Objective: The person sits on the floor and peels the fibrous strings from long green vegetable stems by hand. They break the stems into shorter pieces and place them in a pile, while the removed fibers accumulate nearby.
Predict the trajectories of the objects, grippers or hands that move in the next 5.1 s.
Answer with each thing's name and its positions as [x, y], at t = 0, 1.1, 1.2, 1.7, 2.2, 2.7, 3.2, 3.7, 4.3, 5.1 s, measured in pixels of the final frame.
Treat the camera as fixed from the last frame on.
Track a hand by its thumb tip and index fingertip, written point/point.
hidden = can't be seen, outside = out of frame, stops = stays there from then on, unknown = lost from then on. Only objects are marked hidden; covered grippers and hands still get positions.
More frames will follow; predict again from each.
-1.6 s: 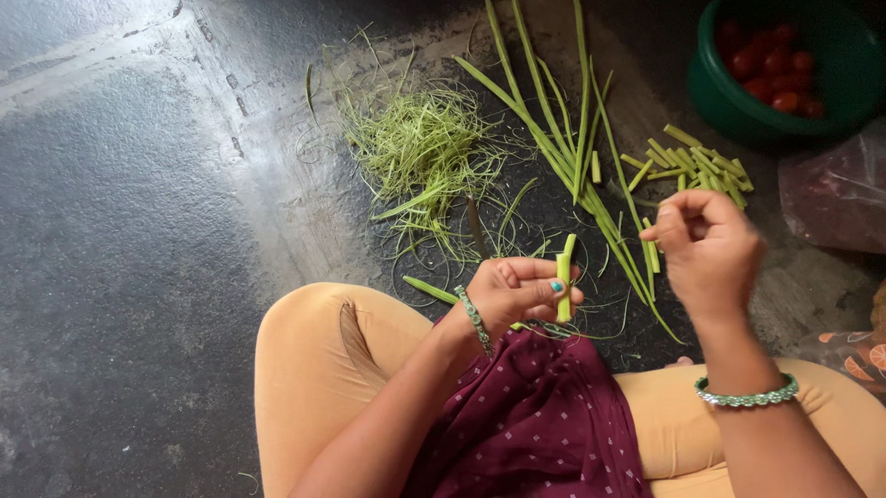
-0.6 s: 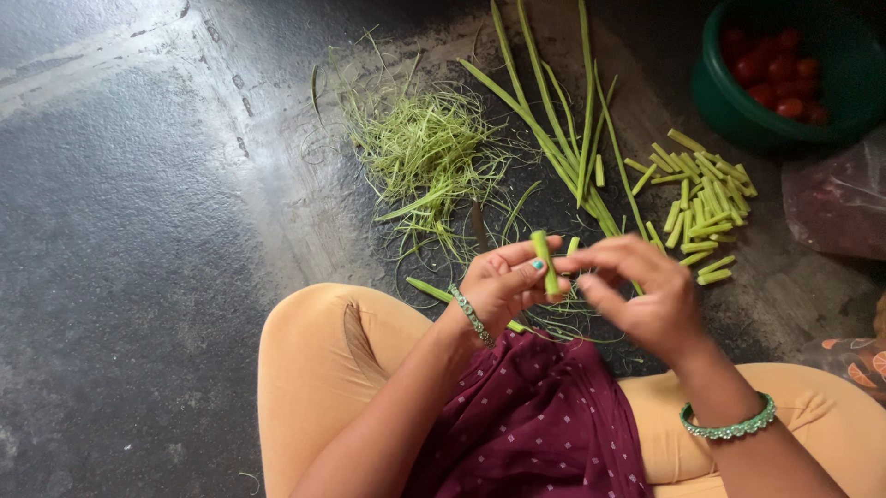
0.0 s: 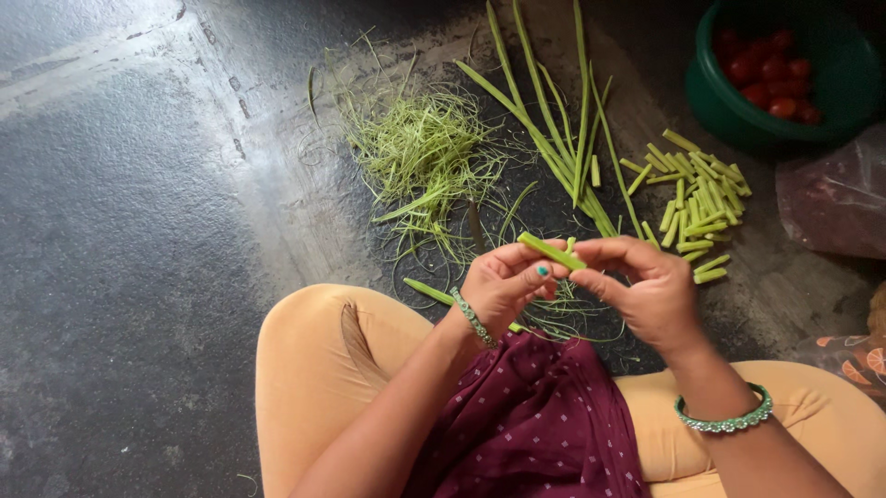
short green stem piece: [552, 252] [545, 258] [541, 255] [541, 255] [546, 257] [555, 271] [541, 257] [539, 259] [547, 265] [555, 275]
left hand: [543, 264]/[559, 246] [540, 258]/[544, 256] [538, 258]/[542, 254] [539, 258]/[540, 253] [543, 258]/[550, 250] [549, 272]/[564, 265] [535, 256]/[542, 247] [536, 261]/[545, 249] [550, 265]/[556, 252] [553, 273]/[569, 259]
right hand: [578, 278]/[580, 250] [563, 276]/[572, 271] [565, 276]/[571, 270] [565, 277]/[576, 278] [567, 276]/[580, 273] [678, 214]/[679, 217] [573, 285]/[566, 267] [566, 280]/[567, 272] [570, 284]/[582, 280] [662, 218]/[663, 218]

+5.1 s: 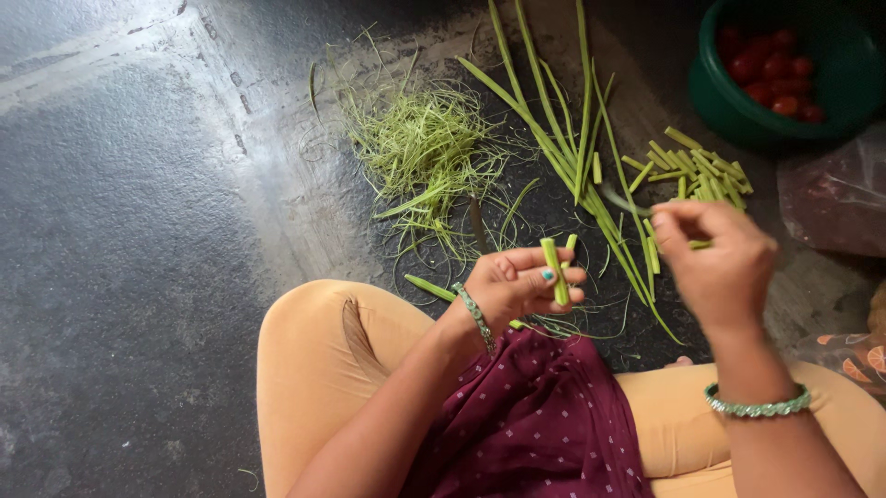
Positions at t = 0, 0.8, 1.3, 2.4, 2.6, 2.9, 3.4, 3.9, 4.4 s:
short green stem piece: [555, 271] [537, 260] stops
left hand: [553, 269]/[570, 255] [539, 261]/[546, 253] [542, 260]/[550, 249] [542, 262]/[562, 246] [540, 257]/[552, 250] [545, 260]/[560, 248] [543, 261]/[554, 246] [547, 263]/[554, 260] [545, 263]/[550, 261]
right hand: [664, 214]/[665, 214] [566, 285]/[569, 277] [567, 283]/[573, 278] [584, 281]/[587, 258] [564, 291]/[569, 273] [577, 266]/[578, 259] [574, 277]/[571, 266] [569, 281]/[574, 274] [572, 285]/[575, 276]

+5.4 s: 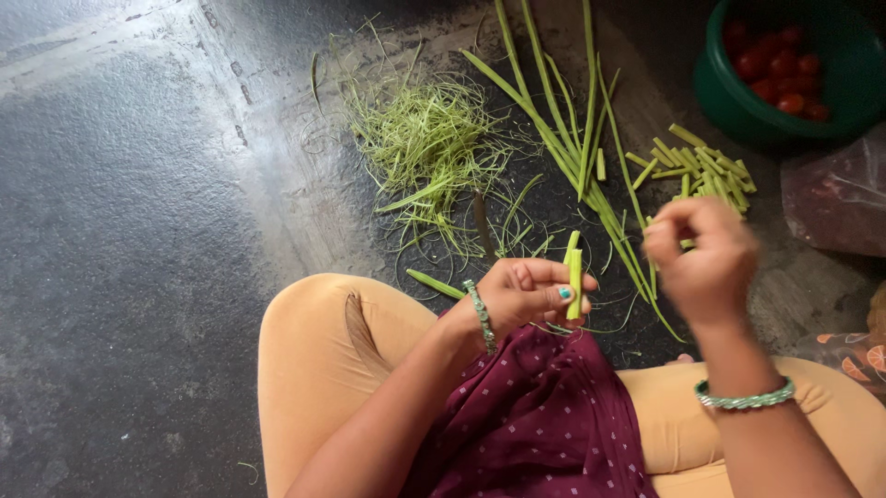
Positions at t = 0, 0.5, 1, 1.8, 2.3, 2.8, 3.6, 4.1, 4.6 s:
short green stem piece: [574, 284] [564, 266] [703, 233] stops
tapered green stem: [454, 292] [454, 292] [471, 303] [546, 250] [552, 238] [514, 209] [451, 174] [511, 201] [510, 205]
left hand: [568, 292]/[585, 281] [547, 272]/[558, 255] [447, 292]/[459, 277] [509, 262]/[512, 248] [520, 248]/[520, 248] [501, 227]/[495, 220] [441, 199]/[458, 197] [483, 219]/[498, 211] [493, 220]/[502, 220]
right hand: [659, 219]/[664, 225] [582, 281]/[577, 233] [713, 226]/[705, 220] [591, 257]/[589, 200] [604, 220]/[616, 221] [589, 235]/[590, 233] [583, 267]/[579, 256] [575, 230]/[583, 214] [560, 241]/[574, 220]

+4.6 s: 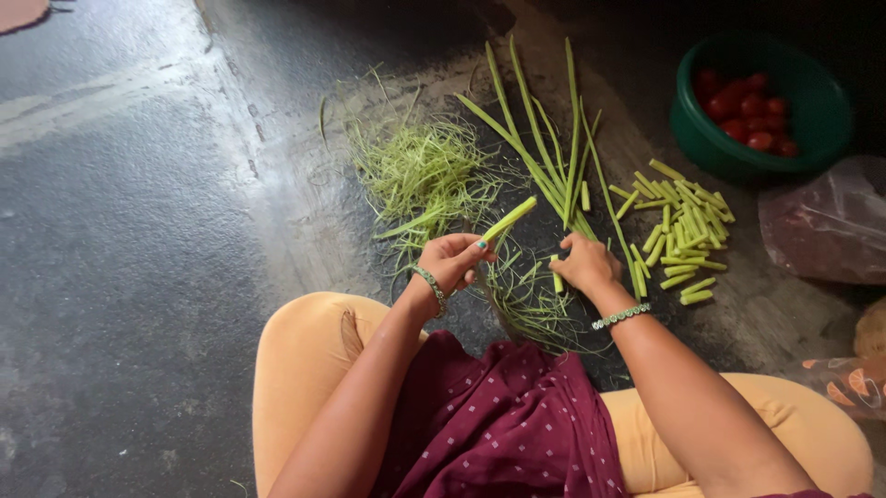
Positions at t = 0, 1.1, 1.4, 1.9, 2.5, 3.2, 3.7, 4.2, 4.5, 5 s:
short green stem piece: [556, 274] [518, 215] [514, 220] [512, 221] [541, 249] hidden hidden hidden hidden [551, 290]
tapered green stem: [496, 230] [499, 224] [493, 225] [491, 226] [493, 230] [472, 248] [472, 246] [477, 268] [474, 262] [460, 257]
left hand: [482, 244]/[492, 244] [490, 237]/[497, 239] [486, 234]/[478, 239] [487, 236]/[477, 244] [486, 239]/[475, 250] [476, 250]/[459, 259] [476, 250]/[461, 260] [483, 260]/[465, 265] [482, 250]/[461, 262] [474, 241]/[452, 246]
right hand: [552, 266]/[565, 246] [535, 210]/[531, 184] [528, 214]/[525, 189] [527, 213]/[525, 193] [548, 242]/[546, 229] [487, 249]/[484, 231] [484, 245]/[488, 235] [486, 258]/[492, 250] [489, 248]/[494, 236] [504, 281]/[496, 221]

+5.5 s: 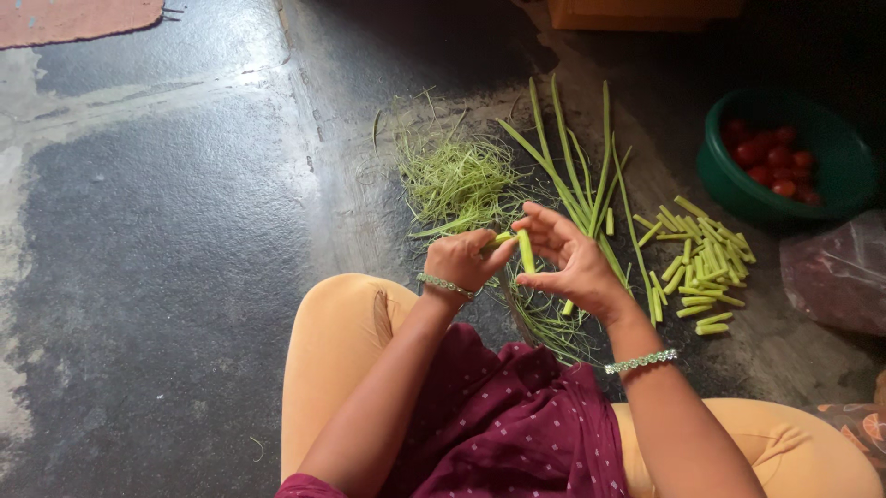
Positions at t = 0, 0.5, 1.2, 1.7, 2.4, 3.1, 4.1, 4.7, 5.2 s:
tapered green stem: [500, 239] [500, 251] [466, 245] stops
short green stem piece: [526, 252] [614, 209] [553, 262] [538, 259] [532, 258] [538, 261] [551, 273] [541, 258] [541, 261]
left hand: [514, 244]/[493, 246] [511, 262]/[493, 261] [544, 262]/[561, 256] [538, 259]/[538, 256] [528, 250]/[529, 256] [536, 256]/[542, 260] [544, 264]/[561, 263] [535, 253]/[541, 254] [536, 257]/[543, 257]
right hand: [517, 284]/[526, 205] [593, 237]/[635, 169] [545, 295]/[567, 214] [541, 285]/[545, 252] [560, 270]/[552, 256] [550, 273]/[556, 266] [630, 230]/[632, 230] [560, 274]/[559, 263] [558, 275]/[560, 269]

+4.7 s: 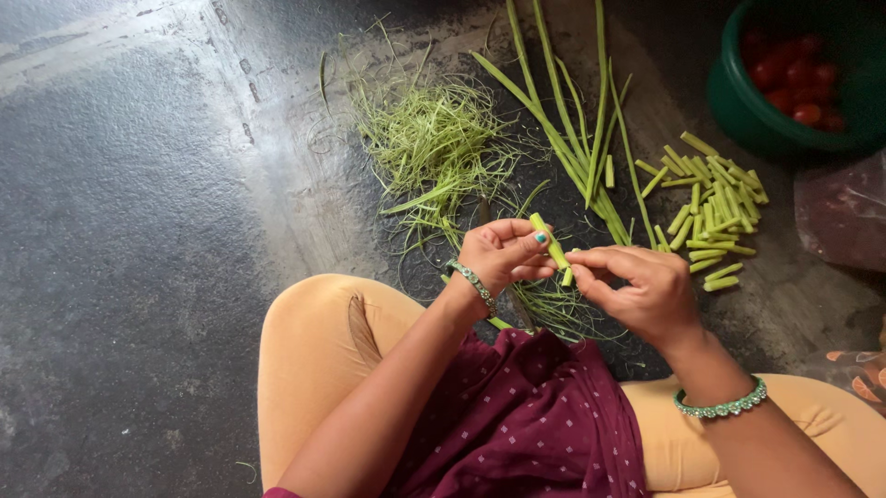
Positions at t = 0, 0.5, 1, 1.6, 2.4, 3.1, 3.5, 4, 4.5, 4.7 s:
short green stem piece: [550, 242] [550, 246] [563, 249] [577, 274] [547, 243] [551, 251] [551, 248] [573, 267] [555, 250] [552, 247]
left hand: [540, 234]/[546, 232] [542, 238]/[549, 235] [554, 243]/[565, 235] [568, 268]/[584, 263] [542, 242]/[555, 228] [552, 247]/[543, 247] [551, 244]/[545, 242] [569, 267]/[578, 261] [546, 247]/[559, 236] [544, 245]/[550, 238]
right hand: [578, 267]/[577, 254] [575, 268]/[578, 261] [588, 259]/[595, 257] [627, 224]/[633, 222] [589, 259]/[584, 242] [576, 266]/[579, 263] [574, 269]/[579, 265] [622, 222]/[633, 221] [602, 250]/[607, 243] [581, 273]/[575, 258]

